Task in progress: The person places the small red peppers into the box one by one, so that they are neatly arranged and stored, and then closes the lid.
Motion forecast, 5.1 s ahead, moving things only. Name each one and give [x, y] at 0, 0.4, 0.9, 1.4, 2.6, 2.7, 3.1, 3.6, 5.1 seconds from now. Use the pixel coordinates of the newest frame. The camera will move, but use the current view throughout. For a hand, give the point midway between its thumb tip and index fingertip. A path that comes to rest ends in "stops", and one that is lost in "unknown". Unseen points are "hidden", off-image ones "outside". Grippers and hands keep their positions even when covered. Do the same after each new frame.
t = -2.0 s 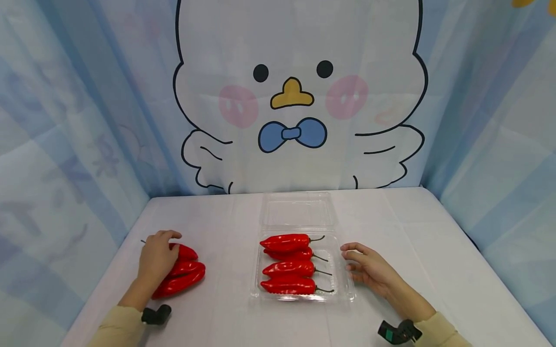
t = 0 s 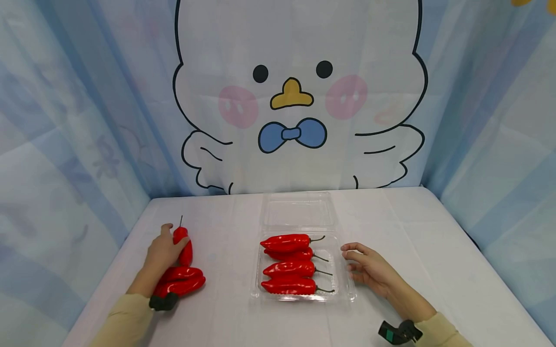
red chili pepper: [183, 247] [193, 242] [201, 237] [209, 236] [225, 238] [226, 237] [233, 238] [240, 240] [259, 249]
left hand: [181, 233] [196, 231] [207, 231] [216, 231] [234, 234] [234, 234] [242, 236] [247, 238] [268, 248]

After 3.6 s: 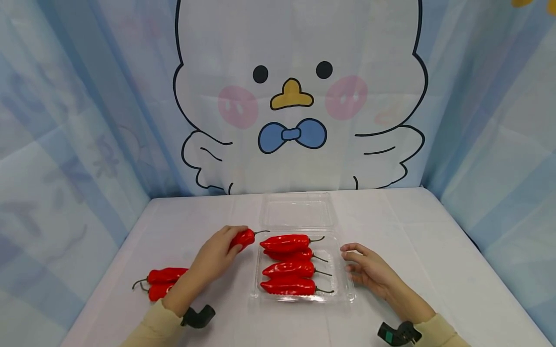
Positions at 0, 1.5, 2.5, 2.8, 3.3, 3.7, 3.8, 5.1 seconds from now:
red chili pepper: [240, 240] [258, 249] [278, 253] [283, 253] stops
left hand: [247, 238] [268, 249] [286, 252] [289, 252] [296, 256] [298, 256] [297, 257] [279, 257]

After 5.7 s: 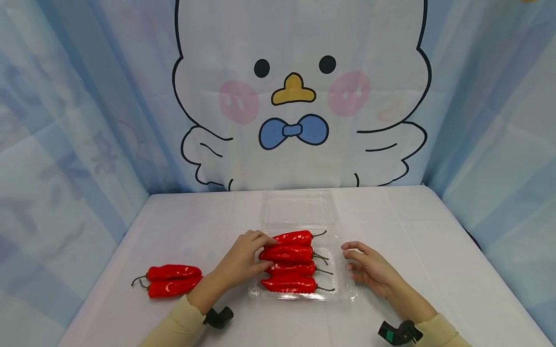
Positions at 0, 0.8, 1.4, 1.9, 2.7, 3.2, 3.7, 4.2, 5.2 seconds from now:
red chili pepper: [173, 272] [173, 272] [173, 272] [173, 272] [172, 272] [174, 265] [180, 255] [183, 251] [200, 253]
left hand: [277, 254] [247, 257] [223, 263] [192, 258] [169, 269] [166, 268] [168, 260] [172, 249] [193, 238]

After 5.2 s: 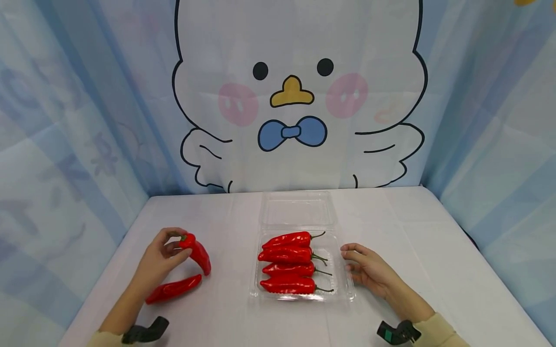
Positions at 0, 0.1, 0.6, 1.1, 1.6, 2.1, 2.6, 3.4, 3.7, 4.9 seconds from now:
red chili pepper: [199, 253] [201, 253] [205, 256] [217, 258] [227, 261] [240, 258] [251, 255] [275, 262] [284, 265] [292, 269]
left hand: [192, 239] [194, 237] [209, 237] [229, 240] [242, 242] [253, 247] [264, 248] [288, 256] [297, 262] [305, 270]

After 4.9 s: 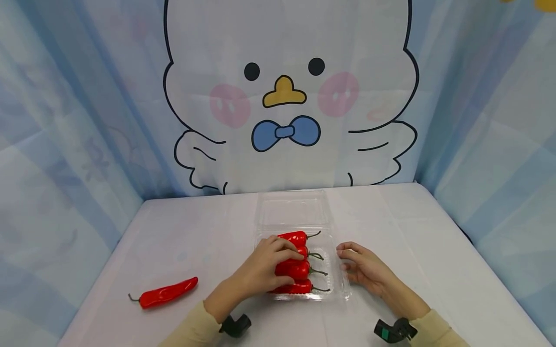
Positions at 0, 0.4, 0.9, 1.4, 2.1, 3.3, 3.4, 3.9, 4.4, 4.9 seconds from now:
red chili pepper: [169, 293] [169, 293] [169, 293] [169, 293] [169, 293] [169, 293] [169, 293] [171, 291] [182, 289] [195, 279]
left hand: [301, 269] [291, 269] [282, 267] [270, 270] [253, 270] [195, 284] [192, 286] [190, 288] [200, 286] [211, 274]

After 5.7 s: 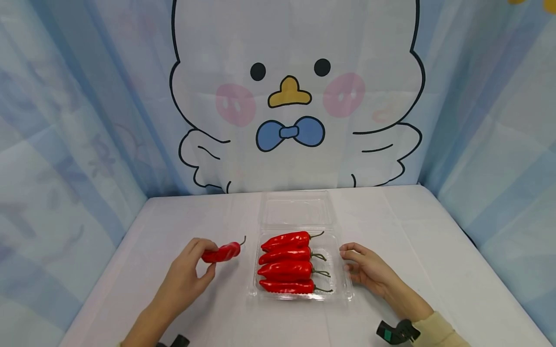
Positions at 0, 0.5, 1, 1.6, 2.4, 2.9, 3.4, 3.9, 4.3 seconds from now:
red chili pepper: [222, 254] [229, 249] [236, 251] [249, 254] [262, 257] [274, 264] [283, 279] [289, 283] [290, 283]
left hand: [220, 258] [221, 256] [229, 261] [237, 264] [247, 267] [257, 272] [266, 285] [274, 292] [278, 287]

